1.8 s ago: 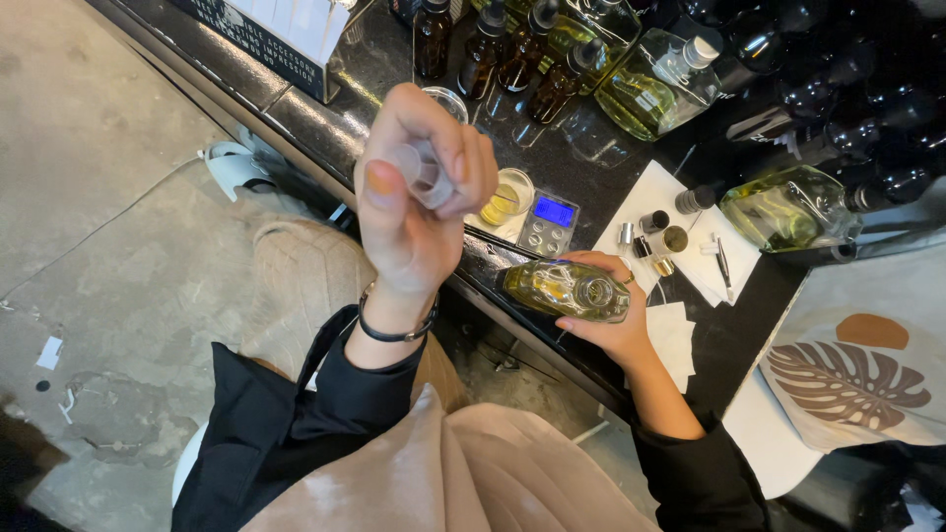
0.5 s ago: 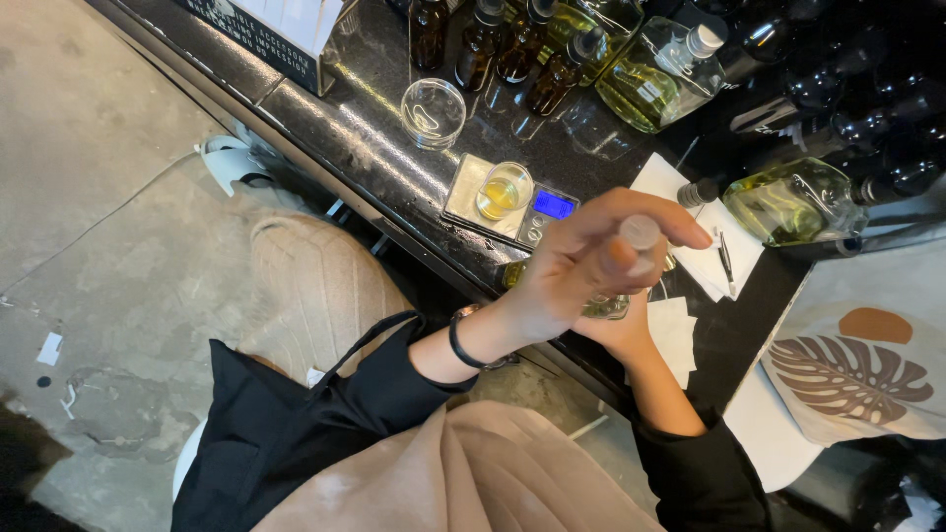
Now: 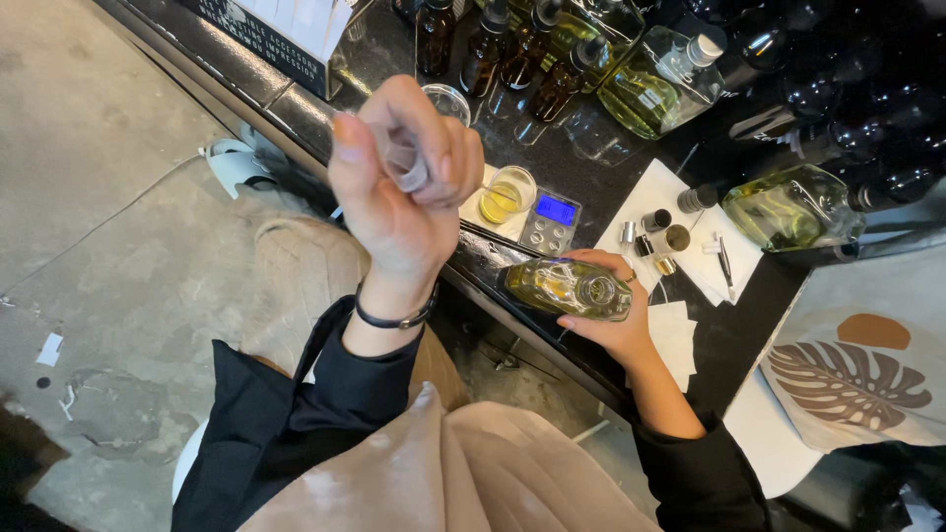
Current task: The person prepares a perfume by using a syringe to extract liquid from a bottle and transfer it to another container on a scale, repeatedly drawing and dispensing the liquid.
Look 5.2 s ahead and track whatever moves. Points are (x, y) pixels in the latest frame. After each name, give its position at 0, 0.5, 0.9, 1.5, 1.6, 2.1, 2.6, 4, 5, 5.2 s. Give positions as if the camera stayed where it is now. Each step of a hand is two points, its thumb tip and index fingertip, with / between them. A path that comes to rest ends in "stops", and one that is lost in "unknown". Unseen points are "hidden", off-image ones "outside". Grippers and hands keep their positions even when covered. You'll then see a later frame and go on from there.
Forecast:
clear plastic syringe with needle: (405, 163) (447, 165) (458, 163) (621, 267) (644, 257) (658, 246) (379, 163) (516, 234) (660, 264) (647, 248)
glass perfume bottle with yellow label: (569, 288) (569, 289) (569, 287) (569, 291) (569, 291) (570, 291) (568, 289) (580, 294) (529, 280) (524, 280)
left hand: (348, 136)/(432, 173) (437, 120)/(461, 167) (426, 179)/(475, 162) (600, 277)/(659, 275) (626, 269)/(680, 259) (644, 254)/(704, 241) (288, 167)/(416, 171) (487, 245)/(555, 235) (654, 269)/(695, 270) (644, 258)/(687, 252)
right hand: (560, 322)/(578, 259) (560, 324)/(577, 261) (560, 322)/(577, 260) (564, 321)/(589, 265) (563, 319)/(590, 266) (563, 317)/(593, 267) (559, 322)/(578, 259) (561, 322)/(586, 264) (563, 321)/(590, 274) (561, 322)/(582, 281)

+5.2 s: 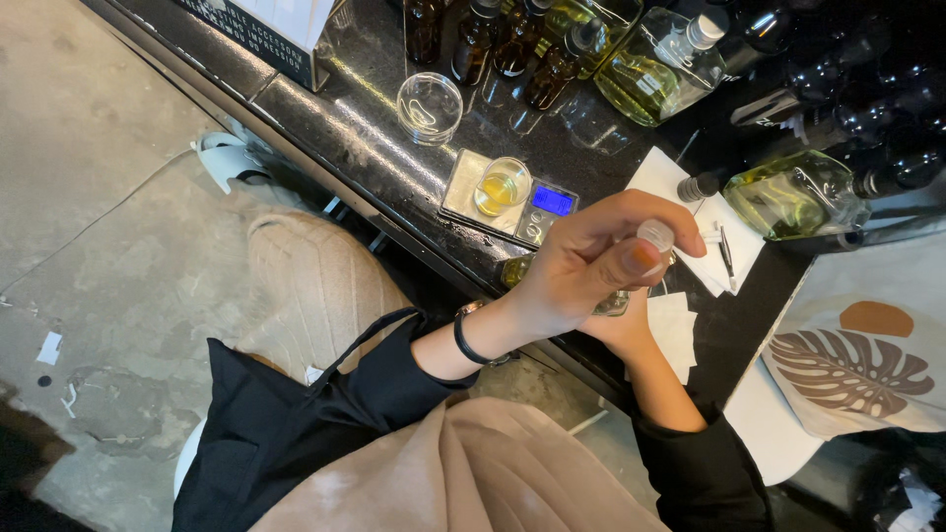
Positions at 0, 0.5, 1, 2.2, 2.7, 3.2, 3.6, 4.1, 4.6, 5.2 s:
clear plastic syringe with needle: (652, 244) (337, 166) (431, 154) (630, 245) (522, 256) (396, 188) (414, 197) (480, 283) (619, 255) (535, 252)
glass perfume bottle with yellow label: (525, 273) (570, 284) (569, 284) (589, 297) (590, 288) (568, 284) (567, 285) (595, 286) (598, 289) (603, 293)
left hand: (649, 255)/(693, 248) (225, 167)/(367, 174) (425, 108)/(448, 159) (632, 253)/(672, 250) (442, 274)/(585, 234) (325, 170)/(418, 199) (395, 154)/(429, 199) (436, 299)/(523, 299) (626, 268)/(668, 266) (497, 279)/(589, 244)
right hand: (562, 315)/(583, 273) (560, 317)/(578, 253) (560, 320)/(578, 256) (553, 310)/(581, 267) (556, 322)/(583, 255) (560, 317)/(577, 254) (557, 317)/(575, 255) (556, 312)/(577, 251) (562, 312)/(586, 248) (561, 314)/(585, 251)

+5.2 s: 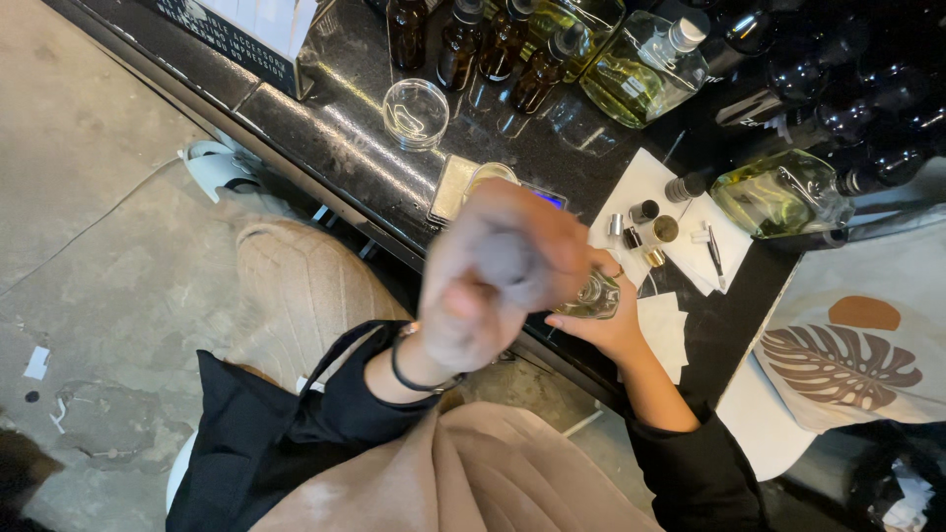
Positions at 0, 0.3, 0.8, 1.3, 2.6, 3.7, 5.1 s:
clear plastic syringe with needle: (510, 266) (372, 205) (401, 189) (370, 174) (362, 175) (514, 260) (343, 269)
glass perfume bottle with yellow label: (591, 296) (557, 288) (558, 288) (560, 288) (557, 288) (595, 298) (534, 278)
left hand: (471, 296)/(565, 256) (269, 231)/(401, 211) (376, 150)/(419, 192) (310, 175)/(392, 164) (318, 132)/(383, 164) (457, 271)/(616, 253) (311, 235)/(320, 220)
right hand: (551, 318)/(573, 254) (549, 321)/(567, 258) (548, 320)/(563, 258) (552, 321)/(566, 257) (552, 321)/(568, 256) (547, 315)/(566, 260) (536, 303)/(559, 245)

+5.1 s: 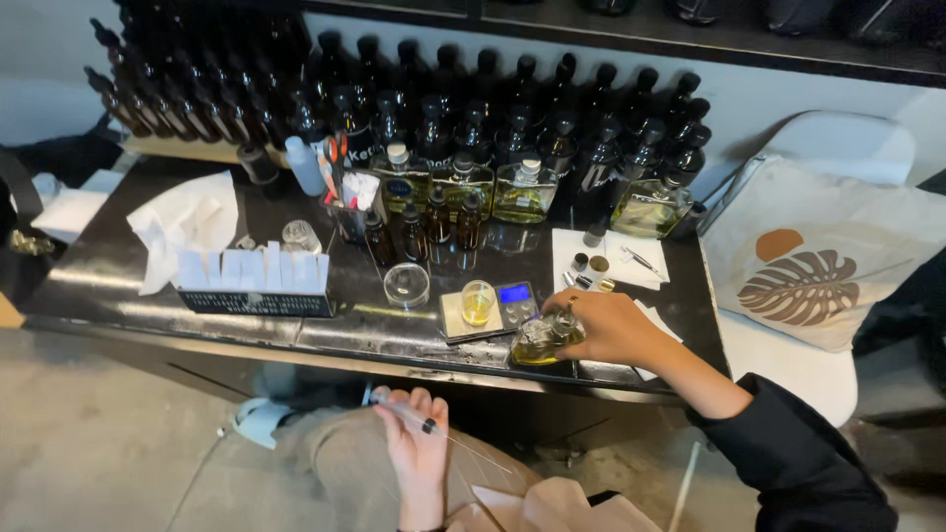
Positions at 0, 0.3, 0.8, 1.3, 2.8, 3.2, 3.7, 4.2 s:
clear plastic syringe with needle: (409, 415) (411, 405) (418, 410) (418, 412) (420, 403) (423, 405) (433, 403) (427, 398)
glass perfume bottle with yellow label: (544, 338) (569, 280) (590, 179) (581, 196) (572, 205) stops
silver bottle cap: hidden hidden (578, 303) (578, 303) (578, 303) (599, 232) (597, 177) (585, 178)
left hand: (376, 402)/(378, 388) (387, 406)/(389, 388) (399, 408)/(402, 392) (399, 411)/(405, 389) (397, 410)/(401, 389) (405, 411)/(406, 392) (411, 409)/(411, 389) (404, 409)/(403, 391)
right hand: (556, 355)/(545, 309) (582, 297)/(578, 254) (596, 201)/(606, 157) (581, 215)/(598, 178) (591, 294)/(595, 283) (590, 240)/(592, 228) (602, 182)/(595, 173) (600, 177)/(609, 138)

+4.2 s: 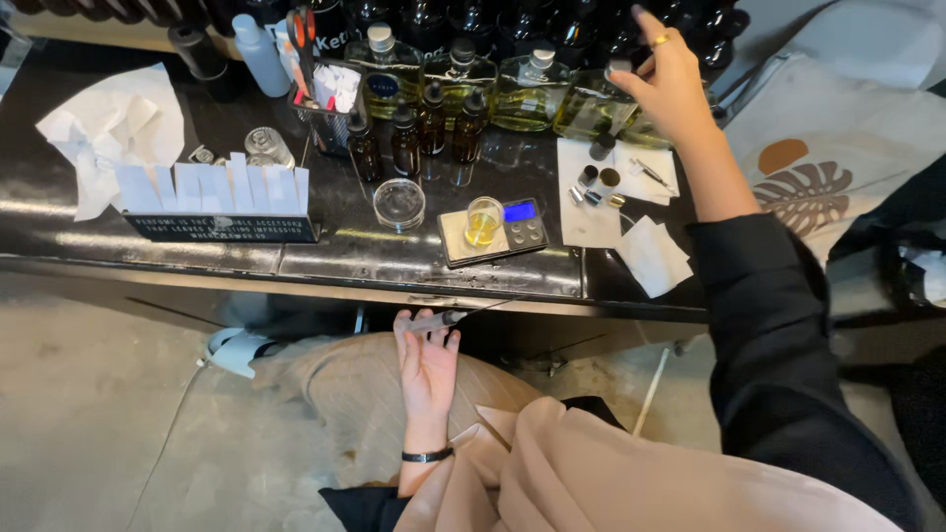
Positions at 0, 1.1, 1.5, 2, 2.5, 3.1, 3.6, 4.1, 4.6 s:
clear plastic syringe with needle: (433, 322) (446, 328) (444, 331) (440, 336) (475, 296) (546, 235) (541, 232) (419, 231) (583, 218)
glass perfume bottle with yellow-green oil: (645, 126) (672, 109) (690, 158) (570, 257) (562, 260) (575, 260) (578, 256) (572, 255) (585, 259)
black bottle cap: hidden (715, 76) (756, 120) (599, 232) (593, 235) (591, 239) (615, 218) (609, 223) (603, 229)
left hand: (411, 334)/(407, 316) (417, 327)/(423, 309) (413, 331)/(421, 311) (407, 337)/(414, 319) (439, 299)/(451, 282) (508, 230)/(529, 230) (504, 227)/(527, 225) (371, 228)/(380, 192) (558, 217)/(608, 210)
right hand: (621, 74)/(637, 24) (680, 123)/(706, 86) (688, 189)/(717, 132) (572, 277)/(580, 223) (588, 258)/(587, 211) (597, 245)/(577, 229) (613, 226)/(606, 202) (618, 251)/(607, 207) (567, 284)/(583, 232)

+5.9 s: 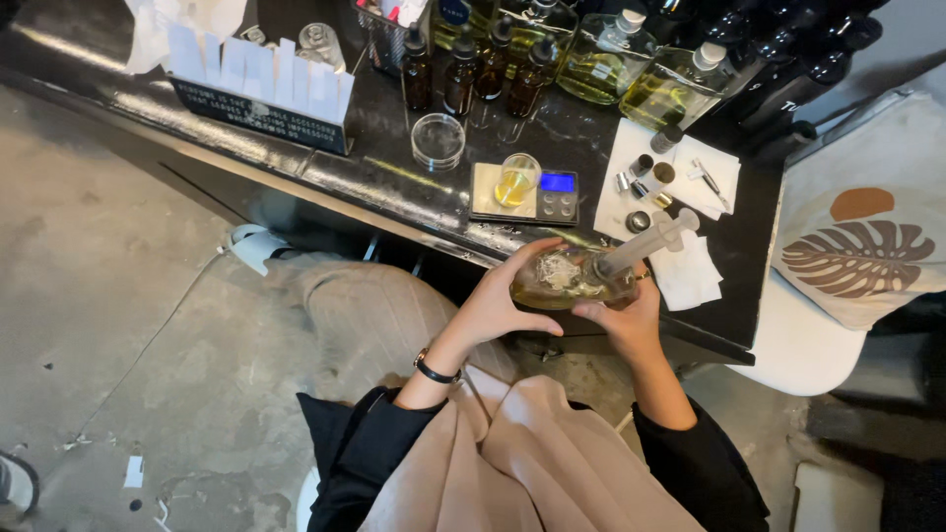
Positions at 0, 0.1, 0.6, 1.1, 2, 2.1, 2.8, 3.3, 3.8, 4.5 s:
clear plastic syringe with needle: (643, 245) (613, 266) (547, 272) (538, 284) (651, 264) (682, 245) (635, 161) (681, 208) (559, 306) (610, 287)
glass perfume bottle with yellow-green oil: (569, 278) (548, 290) (493, 302) (486, 303) (485, 305) (484, 300) (458, 291) (447, 290) (444, 300) (445, 304)
left hand: (567, 338)/(559, 235) (547, 342)/(542, 255) (506, 335)/(488, 282) (501, 321)/(482, 277) (495, 329)/(475, 284) (494, 330)/(474, 283) (476, 314)/(449, 273) (467, 310)/(434, 272) (456, 306)/(429, 278) (453, 312)/(430, 284)
right hand: (567, 304)/(601, 257) (547, 319)/(578, 267) (538, 329)/(547, 225) (586, 270)/(554, 258) (760, 262)/(686, 249) (798, 253)/(721, 234) (695, 132)/(660, 132) (767, 211)/(721, 198) (626, 317)/(583, 321) (733, 289)/(649, 273)

